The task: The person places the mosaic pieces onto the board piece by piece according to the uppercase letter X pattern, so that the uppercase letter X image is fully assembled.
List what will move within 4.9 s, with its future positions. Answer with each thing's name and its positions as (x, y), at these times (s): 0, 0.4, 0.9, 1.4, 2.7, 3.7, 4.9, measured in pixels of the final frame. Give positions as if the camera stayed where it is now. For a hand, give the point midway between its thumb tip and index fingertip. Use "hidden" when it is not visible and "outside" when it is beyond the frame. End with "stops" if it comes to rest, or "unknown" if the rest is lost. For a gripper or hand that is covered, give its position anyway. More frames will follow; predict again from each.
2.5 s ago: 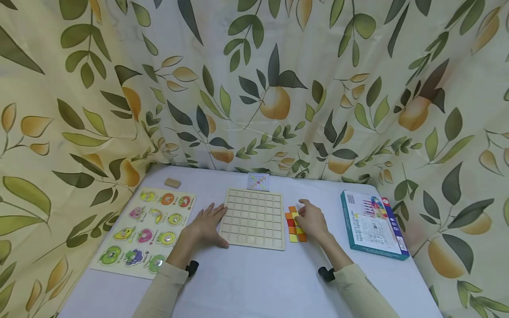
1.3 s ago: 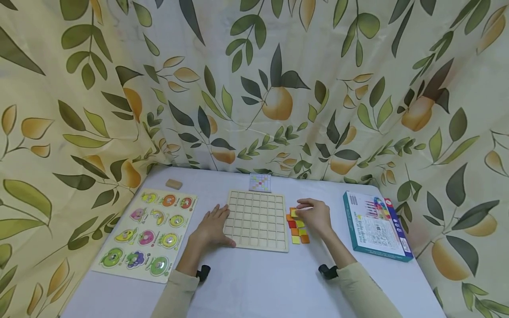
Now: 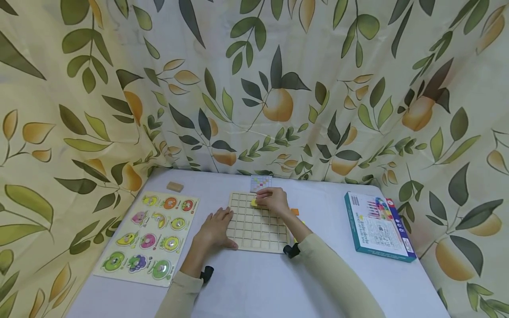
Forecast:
yellow square mosaic tile: (254, 203) (245, 202) stops
yellow square mosaic tile: (302, 225) (302, 225) (302, 225) (302, 225) (302, 225) (303, 225) (264, 208)
right hand: (266, 197) (256, 196) (253, 197) (257, 198) (307, 214) (312, 222) (275, 203)

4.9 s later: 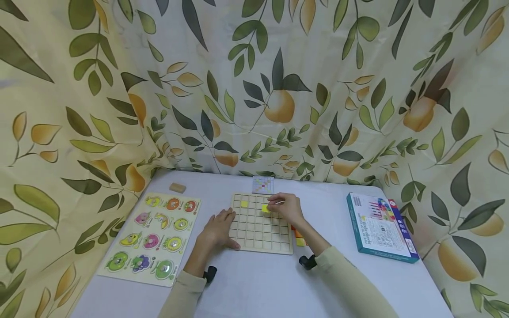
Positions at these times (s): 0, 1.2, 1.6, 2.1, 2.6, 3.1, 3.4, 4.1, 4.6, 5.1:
yellow square mosaic tile: (266, 208) (252, 211) stops
yellow square mosaic tile: hidden hidden hidden hidden (307, 234) (309, 236) (307, 231) (283, 218) (272, 215) (278, 218)
right hand: (277, 203) (263, 207) (272, 204) (294, 210) (312, 229) (317, 232) (317, 226) (294, 212) (283, 210) (288, 210)

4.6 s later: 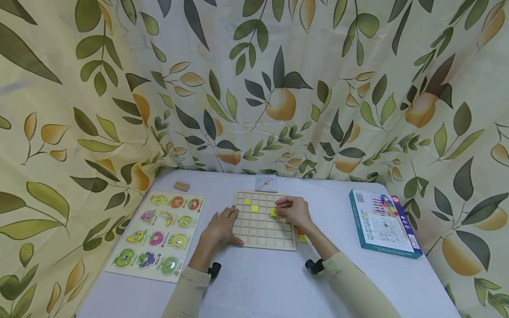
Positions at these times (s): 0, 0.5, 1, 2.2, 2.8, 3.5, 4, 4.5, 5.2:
yellow square mosaic tile: (274, 212) (281, 215) (273, 221) (270, 224) stops
red square mosaic tile: (297, 223) (297, 223) hidden hidden (298, 220) (286, 217) (267, 215) (263, 216) (262, 216)
right hand: (286, 207) (291, 207) (284, 213) (297, 215) (306, 222) (296, 210) (277, 207) (272, 209) (284, 209)

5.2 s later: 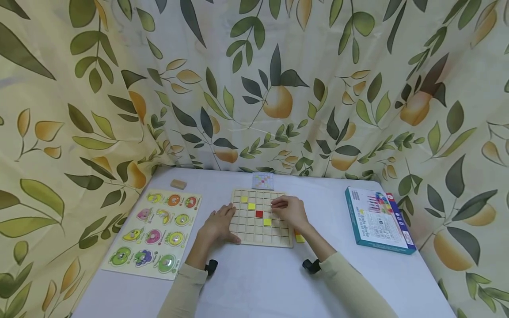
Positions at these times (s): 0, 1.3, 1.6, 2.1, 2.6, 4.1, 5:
yellow square mosaic tile: (300, 238) (300, 237) (300, 240) (291, 228) (277, 229) stops
right hand: (281, 207) (308, 234) (308, 233) (302, 222) (289, 223) (292, 218) (305, 202)

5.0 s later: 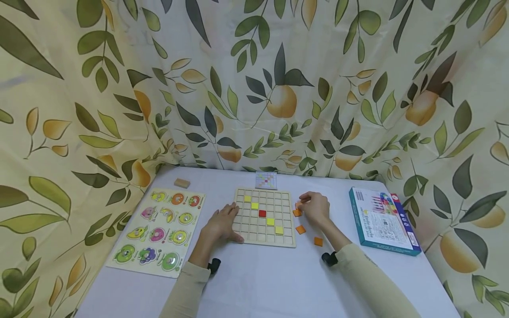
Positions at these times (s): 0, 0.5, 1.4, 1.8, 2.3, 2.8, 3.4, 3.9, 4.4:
orange square mosaic tile: (299, 204) (295, 206) (295, 204) (286, 201) (277, 201) stops
right hand: (308, 202) (306, 203) (307, 199) (297, 196) (289, 196) (293, 198) (304, 210) (306, 214) (308, 208)

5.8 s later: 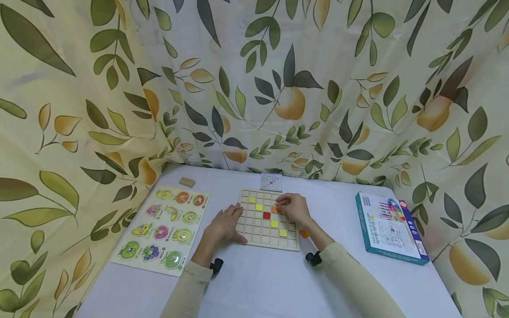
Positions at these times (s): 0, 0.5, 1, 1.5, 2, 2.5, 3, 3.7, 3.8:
orange square mosaic tile: (305, 233) (305, 233) (305, 233) (304, 232) (305, 234) (299, 227) (277, 222) (265, 221) (263, 221)
right hand: (285, 204) (291, 205) (306, 214) (312, 230) (313, 229) (309, 220) (288, 215) (275, 213) (273, 213)

